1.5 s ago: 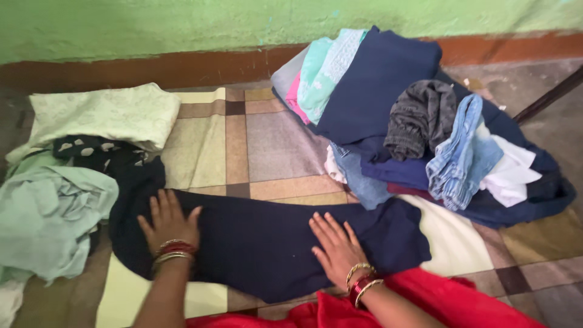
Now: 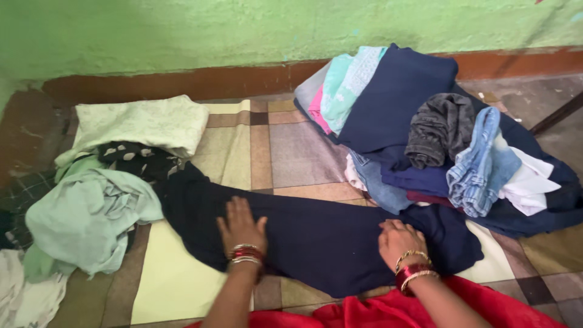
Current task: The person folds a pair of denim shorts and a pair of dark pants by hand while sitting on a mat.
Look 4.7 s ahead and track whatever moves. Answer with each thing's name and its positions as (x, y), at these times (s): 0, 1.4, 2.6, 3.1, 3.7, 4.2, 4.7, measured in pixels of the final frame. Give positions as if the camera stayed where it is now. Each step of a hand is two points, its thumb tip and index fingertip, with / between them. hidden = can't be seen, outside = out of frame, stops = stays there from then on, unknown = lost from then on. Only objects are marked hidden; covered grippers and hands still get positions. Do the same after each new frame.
dark navy pants: (310, 241) (336, 237) (309, 242) (345, 242) (341, 241) (331, 237) (319, 227)
left hand: (263, 218)/(241, 199) (265, 204)/(253, 178) (207, 207)/(189, 202) (323, 252)/(318, 235) (306, 212)/(296, 193) (271, 212)/(255, 211) (315, 220)/(308, 204)
right hand: (383, 241)/(381, 220) (340, 253)/(335, 225) (330, 253)/(327, 226) (329, 257)/(328, 228) (330, 258)/(330, 232) (329, 257)/(328, 227) (327, 251)/(326, 224)

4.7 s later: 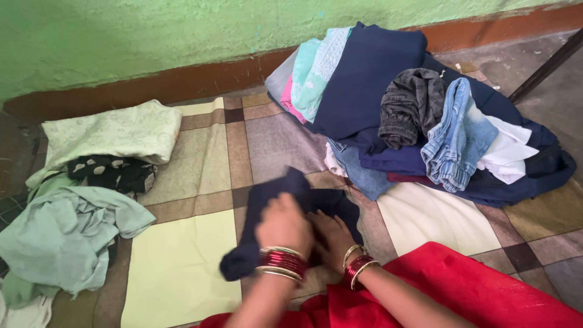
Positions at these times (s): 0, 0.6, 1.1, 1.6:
dark navy pants: (296, 223) (320, 223) (343, 233) (327, 229)
left hand: (292, 217)/(283, 201) (334, 229)/(335, 198) (334, 241)/(319, 210) (301, 216)/(298, 206)
right hand: (312, 245)/(308, 218) (338, 206)/(349, 200) (360, 221)/(407, 208) (350, 219)/(337, 224)

